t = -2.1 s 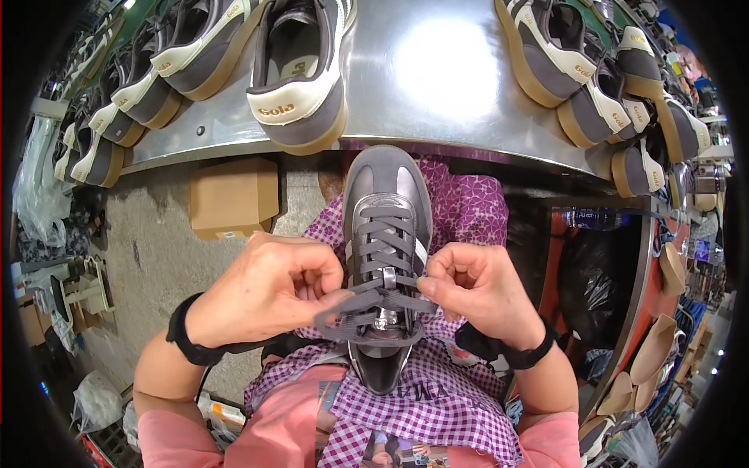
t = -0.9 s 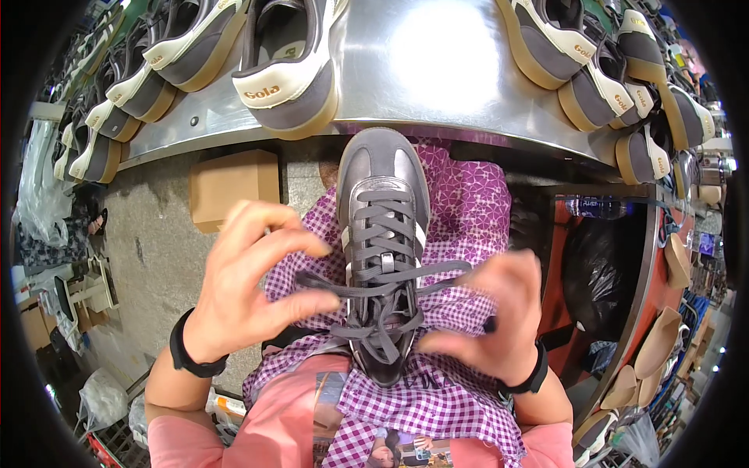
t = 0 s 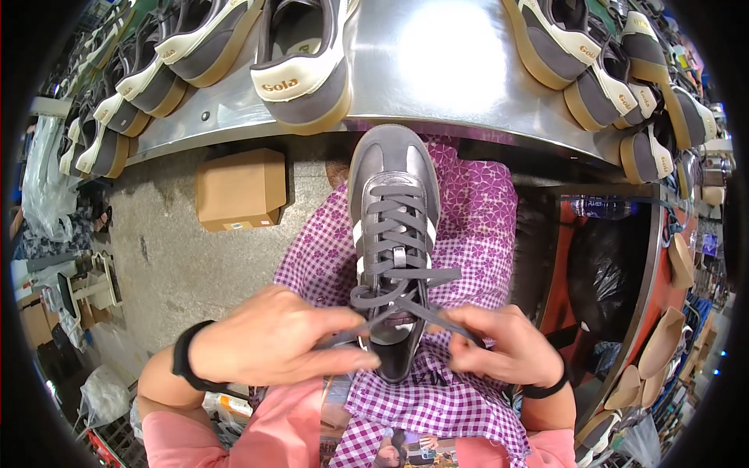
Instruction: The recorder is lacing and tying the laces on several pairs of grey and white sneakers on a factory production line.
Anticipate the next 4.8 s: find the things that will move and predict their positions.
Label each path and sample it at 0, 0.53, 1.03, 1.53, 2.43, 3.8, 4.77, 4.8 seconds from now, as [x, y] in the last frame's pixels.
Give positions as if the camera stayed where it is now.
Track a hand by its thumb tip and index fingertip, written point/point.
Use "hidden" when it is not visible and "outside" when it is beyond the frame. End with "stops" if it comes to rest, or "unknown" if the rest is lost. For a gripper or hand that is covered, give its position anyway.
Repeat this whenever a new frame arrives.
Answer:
grey and white sneaker: [393, 248] [393, 245] [384, 248] [394, 246] [421, 216] [388, 227] [388, 196] [388, 197]
left hand: [350, 368]/[339, 361] [381, 365]/[374, 317] [242, 435]/[208, 389] [365, 344]/[345, 327] [491, 390]/[451, 374] outside/[468, 446] [401, 276]/[402, 251] [405, 290]/[399, 264]
right hand: [451, 355]/[443, 333] [499, 322]/[476, 340] [391, 370]/[392, 345] [381, 334]/[383, 313] [436, 261]/[470, 167] [439, 342]/[420, 335] [438, 302]/[446, 296] [441, 301]/[448, 292]

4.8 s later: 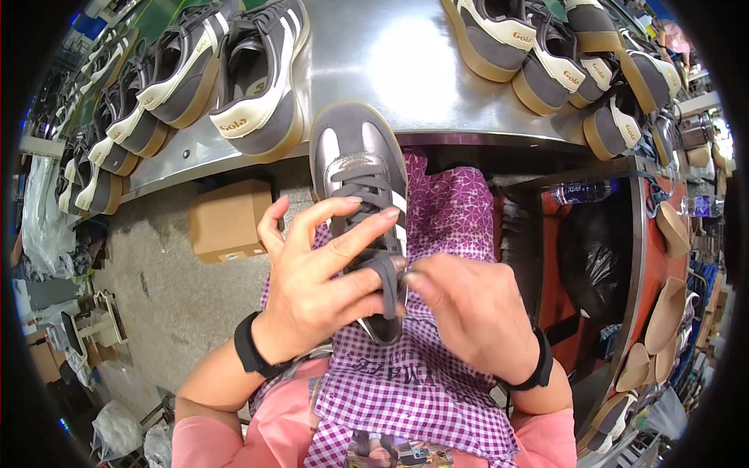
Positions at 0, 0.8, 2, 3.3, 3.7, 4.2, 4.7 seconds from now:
grey and white sneaker: [363, 211] [395, 141] outside outside outside outside outside
grey and white sneaker: hidden hidden outside [306, 71] [306, 71] [284, 68] [318, 216]
grey and white sneaker: hidden hidden outside [381, 28] stops
left hand: [375, 292]/[365, 267] [268, 146]/[266, 64] outside outside outside [278, 72]/[257, 28] [317, 280]/[291, 216]
right hand: [408, 297]/[413, 288] [418, 199]/[459, 121] [417, 88]/[417, 68] [431, 67]/[438, 44] [431, 63]/[431, 43] [407, 56]/[409, 46] [351, 292]/[366, 220]

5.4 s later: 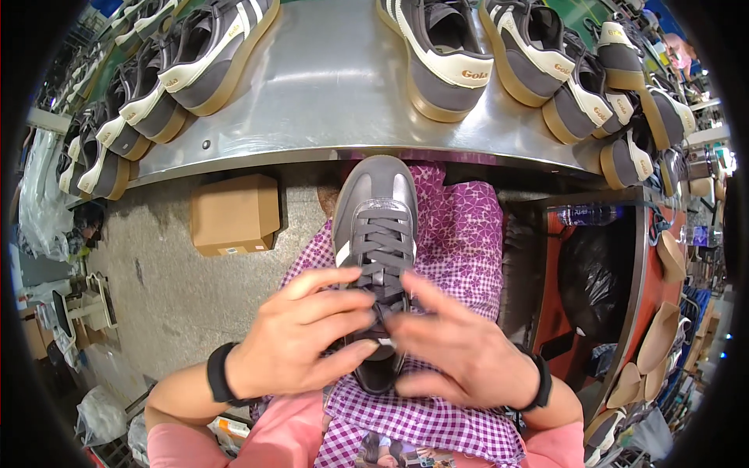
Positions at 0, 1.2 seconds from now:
left hand: [363, 335]/[364, 303] [344, 296]/[328, 295]
right hand: [403, 375]/[409, 333] [419, 286]/[427, 290]

